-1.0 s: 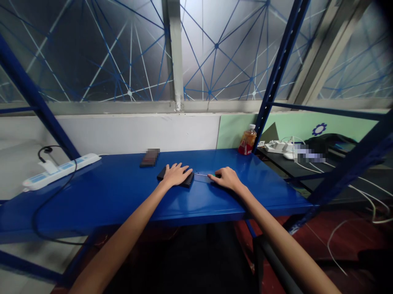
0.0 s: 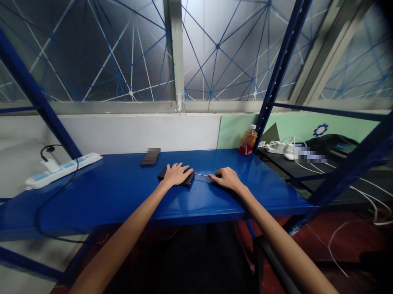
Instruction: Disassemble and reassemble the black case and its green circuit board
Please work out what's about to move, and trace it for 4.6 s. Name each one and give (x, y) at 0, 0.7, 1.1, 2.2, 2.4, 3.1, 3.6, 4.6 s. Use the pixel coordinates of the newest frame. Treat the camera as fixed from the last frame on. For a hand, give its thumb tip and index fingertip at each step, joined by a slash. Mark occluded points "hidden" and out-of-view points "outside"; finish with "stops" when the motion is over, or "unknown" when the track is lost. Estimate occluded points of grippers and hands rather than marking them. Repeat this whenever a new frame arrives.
right hand: (209, 174)/(219, 182) (210, 176)/(218, 179) (210, 177)/(217, 178) (209, 179)/(217, 178) (210, 175)/(218, 179) (210, 176)/(216, 178) stops

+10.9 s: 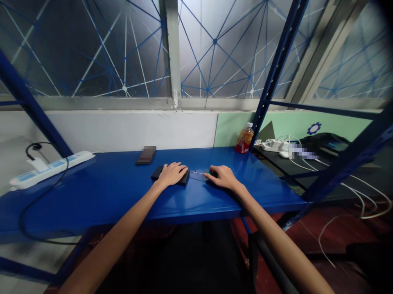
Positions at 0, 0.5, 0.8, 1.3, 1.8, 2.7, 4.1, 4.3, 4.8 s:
green and black screwdriver: (208, 174) (207, 175) (208, 174) (209, 173) (211, 168) (206, 181) (207, 183) stops
left hand: (187, 168)/(187, 168) (187, 168)/(187, 168) (187, 168)/(187, 169) (189, 170)/(192, 172) (191, 166)/(195, 165) (186, 166)/(187, 166) stops
right hand: (205, 175)/(211, 176) (205, 178)/(211, 175) (204, 175)/(213, 177) (206, 173)/(213, 177) (210, 167)/(216, 173) (203, 179)/(213, 185) (202, 185)/(210, 184) (202, 185)/(209, 183) (203, 189)/(211, 185)

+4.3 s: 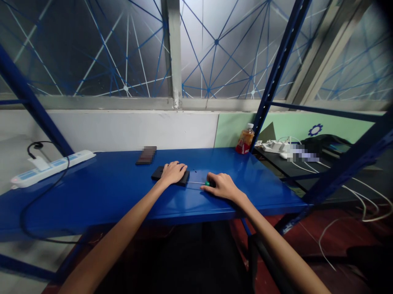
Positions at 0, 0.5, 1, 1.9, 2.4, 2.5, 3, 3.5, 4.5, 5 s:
green and black screwdriver: (207, 184) (207, 185) (206, 181) (201, 177) stops
left hand: (186, 166)/(186, 167) (186, 166)/(185, 167) (185, 165)/(184, 168) (178, 162)/(179, 165) stops
right hand: (202, 186)/(209, 184) (203, 189)/(211, 185) (203, 184)/(211, 182) (196, 183)/(203, 177) (197, 183)/(205, 179) (197, 183)/(203, 178) (198, 182)/(204, 177) (198, 182)/(204, 178) (198, 178)/(203, 178) (198, 183)/(204, 179)

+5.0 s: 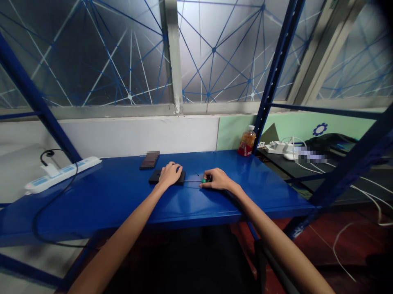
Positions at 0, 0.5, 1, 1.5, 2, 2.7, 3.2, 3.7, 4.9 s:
green and black screwdriver: (203, 181) (203, 180) (204, 180) (203, 178) (206, 173) (212, 165) (213, 165) (213, 169) (215, 173)
left hand: (182, 167)/(181, 168) (182, 167)/(181, 168) (182, 167)/(181, 168) (182, 166)/(183, 167) (188, 172)/(189, 173) (191, 170)/(193, 166) (180, 186)/(183, 170) (187, 177)/(185, 168) (170, 183)/(174, 173)
right hand: (200, 186)/(207, 182) (200, 179)/(208, 182) (200, 186)/(207, 180) (200, 177)/(209, 183) (203, 171)/(210, 178) (212, 162)/(216, 169) (212, 163)/(216, 170) (211, 168)/(216, 171) (176, 186)/(175, 174)

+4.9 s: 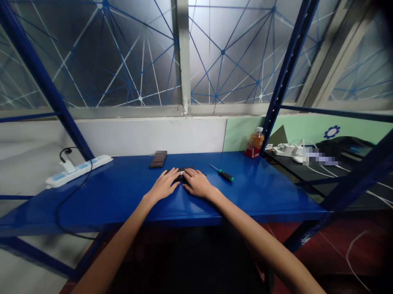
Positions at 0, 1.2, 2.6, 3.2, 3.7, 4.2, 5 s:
left hand: (178, 182)/(182, 172) (177, 184)/(182, 177) (176, 187)/(182, 181) (179, 183)/(183, 180) (179, 188)/(185, 180) (169, 188)/(169, 177) (172, 187)/(173, 179)
right hand: (185, 185)/(184, 174) (180, 185)/(186, 173) (179, 182)/(186, 169) (178, 174)/(188, 166) (180, 171)/(186, 166) (195, 184)/(203, 178) (196, 179)/(205, 182)

